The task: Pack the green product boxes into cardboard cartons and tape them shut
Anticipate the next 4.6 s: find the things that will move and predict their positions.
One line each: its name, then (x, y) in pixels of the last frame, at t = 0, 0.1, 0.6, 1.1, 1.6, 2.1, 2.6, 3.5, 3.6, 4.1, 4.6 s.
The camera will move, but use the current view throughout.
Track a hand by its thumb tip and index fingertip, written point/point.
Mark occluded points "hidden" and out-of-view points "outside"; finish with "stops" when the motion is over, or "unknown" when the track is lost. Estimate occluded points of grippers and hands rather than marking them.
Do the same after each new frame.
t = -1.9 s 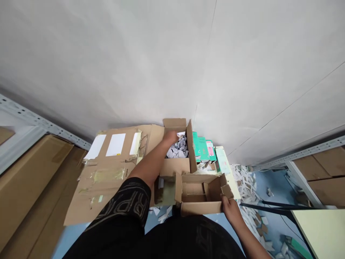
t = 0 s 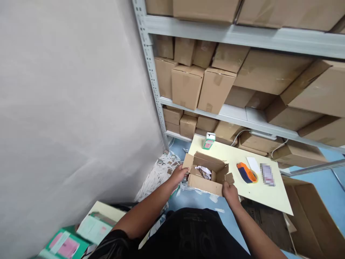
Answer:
small cardboard carton: (207, 175) (214, 170) (221, 163) (220, 164) (220, 164) (220, 164) (224, 161) (223, 167) (222, 169) (189, 219) outside
green product box: (209, 141) (209, 141) (207, 138) (203, 141) (219, 158) (217, 164) (221, 163) (213, 169) (211, 170) (181, 201) outside
wad of crumpled white paper: (204, 172) (209, 168) (216, 160) (216, 160) hidden hidden hidden (214, 159) (211, 161) (172, 211) outside
left hand: (190, 169)/(190, 166) (196, 164)/(196, 161) (218, 138)/(211, 129) (211, 133)/(206, 131) (212, 146)/(211, 144) (212, 155)/(212, 152) (213, 162)/(217, 158) (211, 171)/(205, 164) (208, 176)/(202, 168) (177, 247)/(162, 240) outside
right hand: (225, 180)/(222, 186) (229, 177)/(226, 183) (233, 167)/(232, 166) (245, 175)/(242, 175) (237, 156)/(239, 152) (232, 162)/(234, 160) (234, 165)/(237, 162) (231, 160)/(231, 166) (227, 160)/(227, 165) (193, 191)/(195, 194) outside

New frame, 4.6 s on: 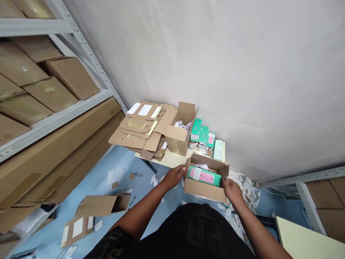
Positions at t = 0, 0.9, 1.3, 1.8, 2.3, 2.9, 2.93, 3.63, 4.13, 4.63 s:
small cardboard carton: (206, 180) (189, 161) (183, 161) (180, 161) (197, 168) (289, 257) outside outside outside outside
green product box: (204, 176) (189, 164) (187, 165) (188, 166) (201, 172) (267, 239) (272, 246) outside stops
wad of crumpled white paper: (203, 167) (187, 154) (186, 155) (193, 158) (202, 162) (282, 235) (287, 241) outside outside outside
wad of crumpled white paper: hidden hidden (188, 126) (182, 154) (199, 170) (267, 237) (272, 242) outside stops
left hand: (185, 168)/(188, 167) (189, 133)/(188, 127) (185, 124)/(186, 123) (175, 151)/(181, 149) (182, 154)/(185, 148) (267, 219)/(279, 216) (271, 223)/(283, 221) (316, 258)/outside outside (302, 248)/outside
right hand: (224, 178)/(222, 185) (204, 156)/(205, 162) (199, 161)/(199, 168) (196, 162)/(195, 169) (216, 180)/(213, 188) outside outside outside outside outside

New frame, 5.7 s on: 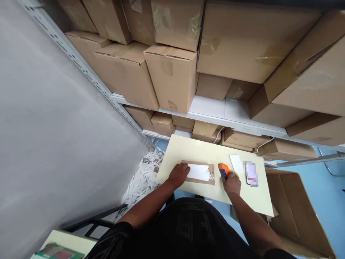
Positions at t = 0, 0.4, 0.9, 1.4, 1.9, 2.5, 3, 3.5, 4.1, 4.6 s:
orange and blue tape dispenser: (226, 173) (228, 172) (209, 169) (199, 170) (202, 172) (201, 171) (208, 175) (235, 185) (229, 179) (226, 174)
left hand: (187, 171)/(189, 171) (188, 172)/(192, 170) (189, 168)/(192, 168) (189, 161)/(189, 165) (173, 162)/(176, 163) (184, 164)/(187, 157) (185, 170)/(191, 162) (184, 169)/(190, 161) (184, 169)/(189, 161) (184, 167)/(187, 163)
right hand: (225, 177)/(230, 175) (228, 175)/(230, 178) (212, 165)/(218, 173) (200, 165)/(208, 172) (202, 168)/(209, 174) (201, 168)/(208, 172) (206, 170)/(211, 173) (234, 180)/(241, 188) unknown

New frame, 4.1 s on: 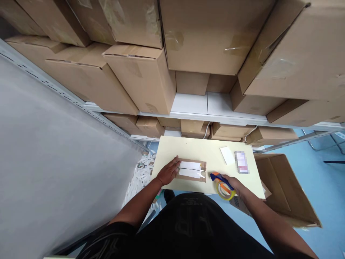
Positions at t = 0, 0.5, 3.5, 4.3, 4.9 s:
orange and blue tape dispenser: (221, 172) (218, 168) hidden hidden (207, 177)
left hand: (176, 170)/(181, 161) (175, 168)/(178, 163) (172, 188)/(177, 167) (190, 189)/(187, 172) (185, 182)/(186, 162)

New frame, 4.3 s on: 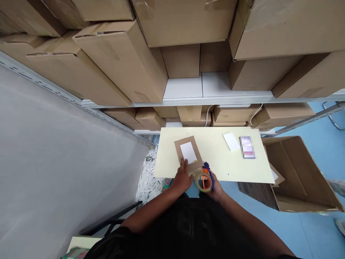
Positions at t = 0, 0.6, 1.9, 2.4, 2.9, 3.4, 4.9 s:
orange and blue tape dispenser: hidden (210, 164) (204, 180) (211, 152) (211, 186) (216, 172) (214, 174)
left hand: (193, 176)/(188, 160) (187, 170)/(187, 151) (199, 171)/(193, 153) unknown

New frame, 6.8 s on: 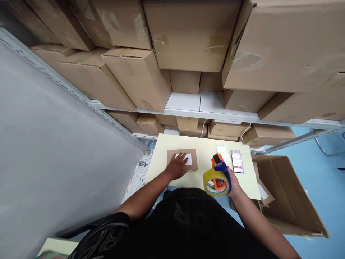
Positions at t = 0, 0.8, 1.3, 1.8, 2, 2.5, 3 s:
orange and blue tape dispenser: (218, 178) (210, 177) (183, 171) (187, 173) (195, 171) (215, 178) (216, 170)
left hand: (187, 171)/(188, 159) (198, 172)/(195, 175) (162, 162)/(163, 168) (153, 154)/(156, 157) (162, 156)/(166, 158) (186, 156)/(187, 154) (177, 170)/(177, 157)
right hand: (226, 166)/(213, 168) (212, 168)/(214, 176) (184, 161)/(190, 170) (186, 159)/(186, 169) (194, 159)/(198, 168) (215, 177)/(225, 186) (215, 175)/(218, 177)

